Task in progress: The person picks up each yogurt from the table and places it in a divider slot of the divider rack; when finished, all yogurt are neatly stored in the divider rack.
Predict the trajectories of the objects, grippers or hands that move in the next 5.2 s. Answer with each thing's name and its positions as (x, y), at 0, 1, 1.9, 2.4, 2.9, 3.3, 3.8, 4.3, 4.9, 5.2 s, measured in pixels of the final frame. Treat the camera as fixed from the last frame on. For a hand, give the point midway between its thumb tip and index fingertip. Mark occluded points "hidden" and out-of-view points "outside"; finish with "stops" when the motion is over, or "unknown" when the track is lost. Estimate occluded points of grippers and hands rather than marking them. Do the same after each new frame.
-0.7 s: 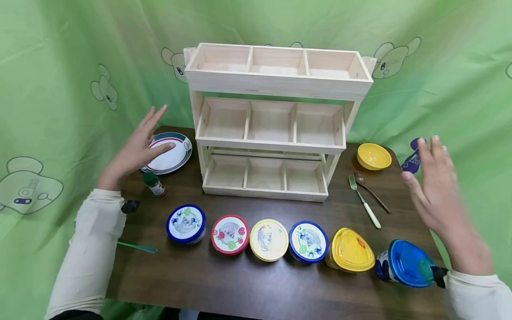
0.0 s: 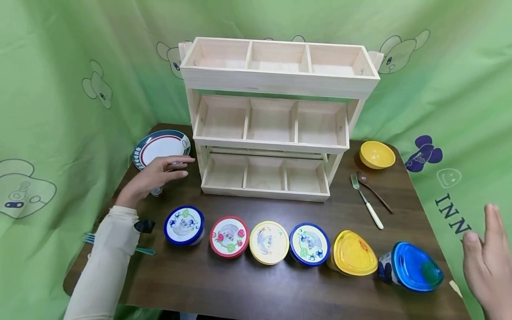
yogurt cup with blue triangular lid: (411, 266) (411, 266) (411, 266) (406, 264) (411, 255) (432, 229) (423, 193) (394, 187) (372, 174) (354, 164)
left hand: (190, 166) (202, 182) (207, 187) stops
right hand: (490, 215) (461, 260) (429, 267) (429, 270) (436, 260) (459, 235) (445, 199) (417, 192) (393, 182) (373, 172)

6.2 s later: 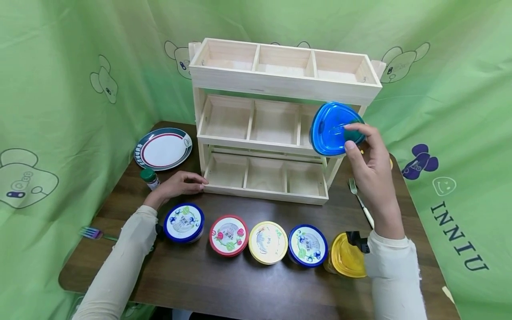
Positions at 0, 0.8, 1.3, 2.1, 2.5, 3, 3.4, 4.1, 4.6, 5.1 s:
right hand: (351, 134) (347, 129) (343, 128) (372, 127) (403, 140) (431, 160) (434, 173) (411, 218) (388, 229) (376, 237)

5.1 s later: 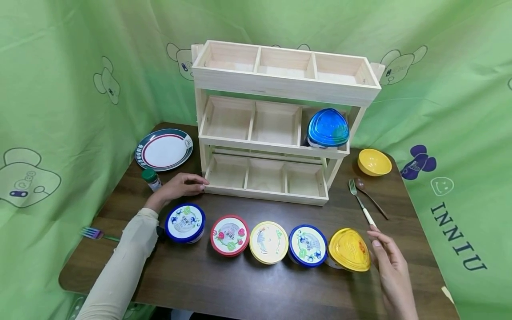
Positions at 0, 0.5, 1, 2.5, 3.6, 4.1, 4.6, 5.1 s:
yogurt cup with yellow triangular lid: (349, 250) (349, 250) (350, 251) (377, 232) (392, 189) (363, 181) (335, 171) (312, 157)
right hand: (376, 237) (364, 241) (360, 244) (395, 224) (408, 184) (372, 175) (344, 166) (323, 153)

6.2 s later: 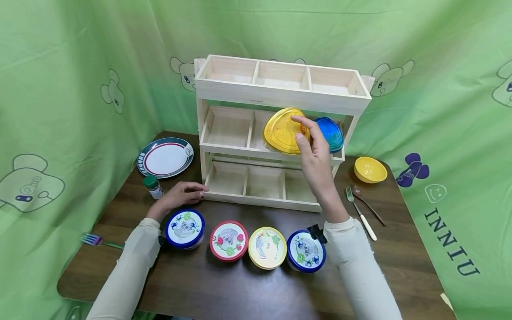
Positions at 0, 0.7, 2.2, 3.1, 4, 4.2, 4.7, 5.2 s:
yogurt cup with yellow triangular lid: (287, 132) (280, 126) (271, 133) stops
right hand: (299, 125) (291, 120) (278, 124) (318, 130) (382, 193) (372, 209) (337, 239) (315, 250)

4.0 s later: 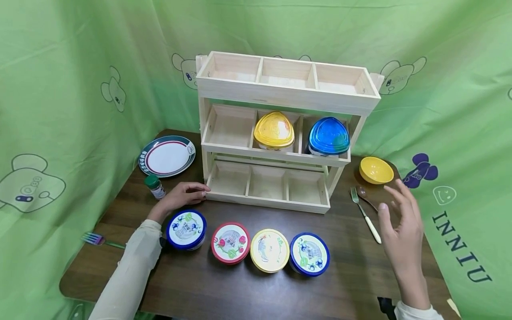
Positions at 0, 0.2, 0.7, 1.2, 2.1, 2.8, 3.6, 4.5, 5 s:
round yogurt cup with blue-rimmed white lid: (310, 253) (310, 253) (310, 253) (310, 253) (309, 254) (340, 223) (338, 185) (271, 173) (242, 159)
right hand: (390, 196) (379, 213) (342, 243) (319, 253) (321, 253) (355, 224) (354, 185) (284, 174) (254, 160)

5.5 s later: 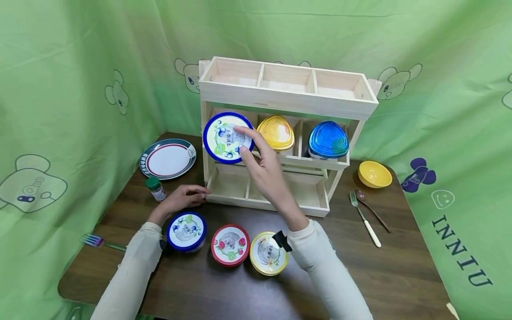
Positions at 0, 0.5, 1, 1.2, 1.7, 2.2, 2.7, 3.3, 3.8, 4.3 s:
round yogurt cup with blue-rimmed white lid: (229, 138) (224, 124) (224, 123) (222, 126) (226, 129) stops
right hand: (239, 138) (234, 123) (232, 121) (231, 123) (228, 133) (263, 150) (312, 175) (307, 228) (288, 248) (279, 253)

